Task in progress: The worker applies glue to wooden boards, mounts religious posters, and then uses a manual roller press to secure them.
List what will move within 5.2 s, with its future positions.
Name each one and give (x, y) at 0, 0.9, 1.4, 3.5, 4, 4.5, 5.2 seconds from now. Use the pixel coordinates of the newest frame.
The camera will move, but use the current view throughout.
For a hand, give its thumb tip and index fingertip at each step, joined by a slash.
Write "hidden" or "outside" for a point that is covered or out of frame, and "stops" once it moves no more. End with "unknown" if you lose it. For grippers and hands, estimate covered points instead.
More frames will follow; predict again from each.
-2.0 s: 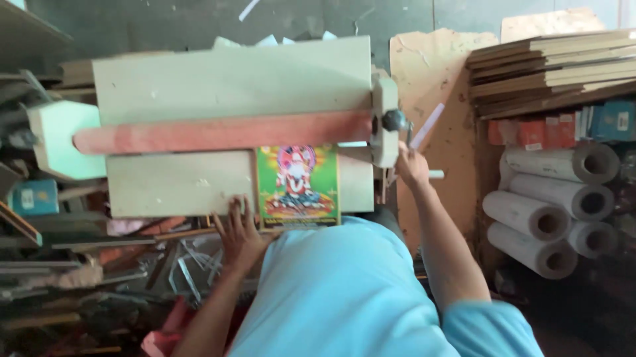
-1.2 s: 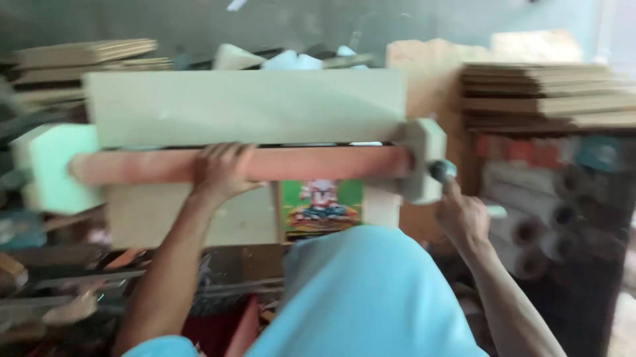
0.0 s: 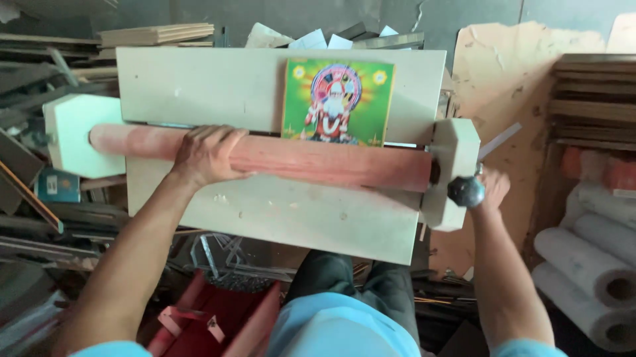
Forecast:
green religious poster mounted on board: (335, 115) (335, 85) (296, 10) hidden hidden hidden hidden
press crank handle: (491, 184) (492, 217) (364, 290) (364, 290) (364, 290) hidden hidden
long red press roller: (260, 156) (227, 162) (268, 166) (268, 166) hidden hidden hidden
left hand: (250, 171)/(242, 133) (317, 51)/(298, 36) outside unknown
right hand: (470, 170)/(477, 175) (505, 175)/(513, 199) (496, 231)/(505, 223) outside outside outside outside

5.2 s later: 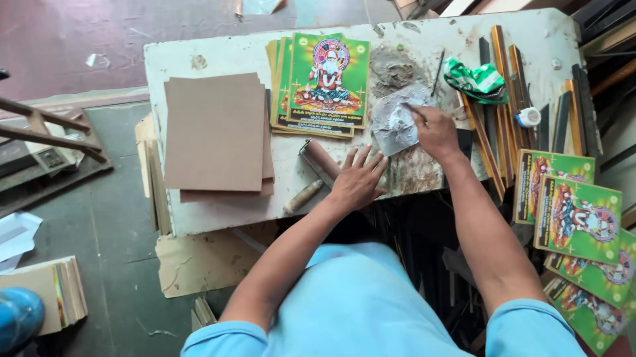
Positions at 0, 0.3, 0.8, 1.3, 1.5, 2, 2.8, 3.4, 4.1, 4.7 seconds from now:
flat metal glue scraper: (414, 112) (401, 121) (435, 110) (425, 131) (425, 139) (407, 123) (193, 187) (245, 152) (214, 146) (152, 153)
brown wooden board: (214, 133) (214, 133) (214, 133) (214, 133) (214, 133) (214, 133) (214, 133) (216, 120) (199, 135) (199, 123)
left hand: (383, 194)/(383, 159) (388, 192)/(386, 155) (385, 189)/(383, 155) (382, 191)/(382, 157) (383, 191)/(381, 156) (271, 169)/(250, 139) (209, 184)/(174, 153) (205, 178)/(182, 159) (142, 176)/(182, 153) (150, 162)/(188, 143)
right hand: (414, 114)/(412, 107) (409, 129)/(398, 119) (430, 123)/(422, 116) (423, 140)/(413, 130) (424, 149)/(411, 138) (408, 125)/(403, 118) (238, 192)/(218, 184) (271, 149)/(267, 143) (244, 138)/(242, 134) (184, 147)/(197, 143)

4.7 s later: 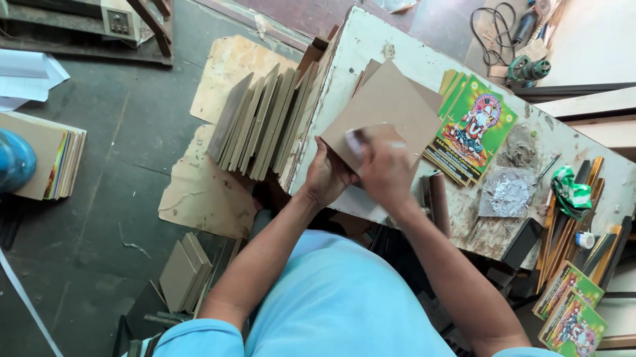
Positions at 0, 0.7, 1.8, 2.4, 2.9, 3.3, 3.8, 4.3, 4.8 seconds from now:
flat metal glue scraper: (366, 141) (370, 118) (397, 123) (357, 182) (393, 186) (368, 197) (414, 179) (423, 170) (396, 160)
brown wooden board: (383, 123) (392, 133) (387, 143) (391, 135) (389, 130) (390, 130) (393, 128) (394, 125) (387, 122)
left hand: (314, 135)/(356, 134) (328, 141)/(368, 142) (328, 146)/(367, 148) (330, 142)/(368, 146) (337, 144)/(375, 148) (345, 144)/(372, 146) (352, 147)/(367, 141) (352, 143)/(368, 138) (345, 141)/(361, 137)
right hand: (372, 142)/(377, 141) (368, 134)/(363, 131) (399, 135)/(394, 123) (383, 185)/(370, 170) (399, 186)/(395, 179) (394, 198)/(385, 184) (418, 178)/(413, 165) (433, 178)/(426, 171) (404, 175)/(400, 153)

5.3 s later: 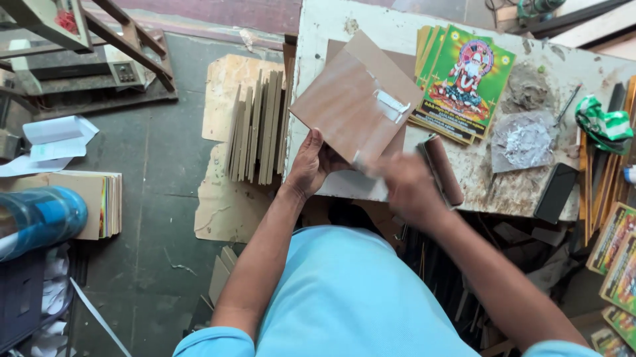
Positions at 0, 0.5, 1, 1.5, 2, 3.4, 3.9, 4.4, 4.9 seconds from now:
flat metal glue scraper: (368, 165) (414, 91) (397, 161) (350, 171) (358, 107) (312, 168) (371, 134) (383, 113) (385, 137)
brown wooden board: (357, 101) (353, 123) (333, 131) (359, 126) (355, 129) (357, 115) (357, 123) (353, 116) (361, 119)
left hand: (315, 132)/(333, 124) (305, 137)/(326, 131) (278, 125)/(333, 120) (298, 141)/(334, 141) (291, 143)/(332, 137) (302, 153)/(336, 142) (298, 147)/(337, 138) (302, 145)/(338, 136) (315, 147)/(334, 136)
right hand: (391, 175)/(379, 170) (426, 90)/(429, 86) (408, 164)/(402, 154) (366, 171)/(355, 161) (356, 105)/(356, 99) (334, 155)/(320, 137) (377, 131)/(365, 121) (396, 133)/(387, 122) (385, 152)/(379, 133)

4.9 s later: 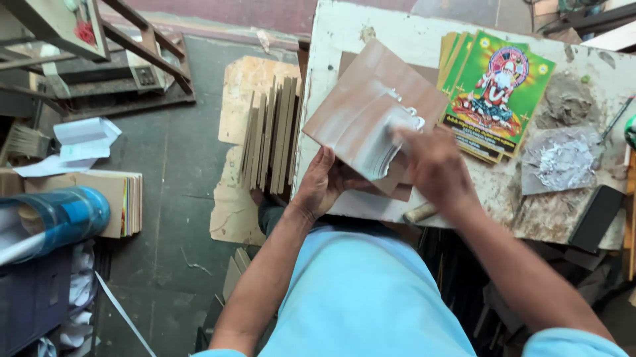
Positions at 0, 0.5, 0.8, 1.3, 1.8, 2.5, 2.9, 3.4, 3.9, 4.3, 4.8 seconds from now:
flat metal glue scraper: (401, 137) (427, 108) (398, 178) (410, 169) (441, 64) (354, 132) (375, 68) (409, 78) (425, 78) (419, 92) (376, 166)
brown wooden board: (376, 115) (379, 107) (378, 102) (379, 110) (370, 106) (384, 106) (385, 107) (381, 110) (377, 105) stops
left hand: (326, 146)/(347, 132) (331, 141)/(352, 130) (332, 141)/(355, 132) (324, 141)/(354, 139) (307, 143)/(341, 134) (311, 137)/(350, 135) (311, 138)/(352, 130) (306, 138)/(349, 130) (309, 140)/(351, 129) (315, 141)/(354, 130) (323, 140)/(350, 131)
right hand: (402, 153)/(394, 132) (438, 116)/(426, 100) (424, 188)/(414, 171) (404, 193)/(399, 178) (445, 65)/(440, 46) (381, 122)/(367, 112) (390, 80)/(386, 75) (418, 77)/(414, 69) (431, 87)/(428, 77) (429, 105)/(419, 95) (407, 174)/(384, 155)

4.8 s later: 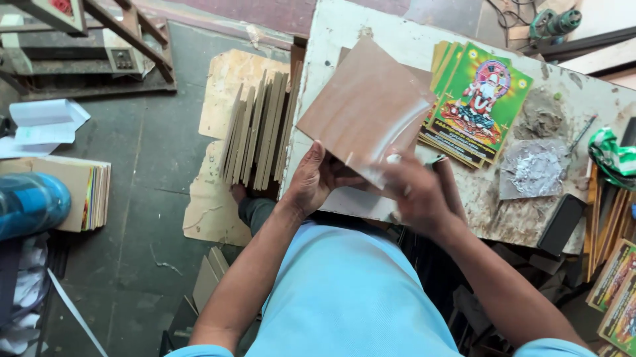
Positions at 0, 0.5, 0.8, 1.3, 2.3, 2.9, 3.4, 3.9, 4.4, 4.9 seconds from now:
flat metal glue scraper: (368, 171) (437, 167) (425, 81) (428, 96) (519, 176) (489, 159) (489, 168) stops
brown wooden board: (367, 111) (362, 113) (363, 111) (364, 115) (363, 112) (372, 114) (381, 115) stops
green religious poster sheet: (481, 101) (481, 101) (481, 101) (481, 101) (481, 101) (481, 101) (474, 90) (567, 63) (425, 74) (402, 90)
left hand: (317, 143)/(342, 136) (312, 143)/(342, 135) (309, 143)/(341, 133) (318, 145)/(344, 137) (330, 154)/(330, 156) (340, 169)/(329, 169) (338, 170)/(317, 134) (352, 166)/(334, 112) (324, 126)/(316, 107) (329, 131)/(325, 132)
right hand: (396, 179)/(375, 160) (441, 170)/(439, 151) (432, 85)/(430, 76) (437, 112)/(428, 99) (516, 180)/(520, 168) (486, 136)/(502, 131) (481, 119)/(493, 116) (544, 118)/(549, 117) (433, 130)/(433, 126) (421, 137)/(421, 129)

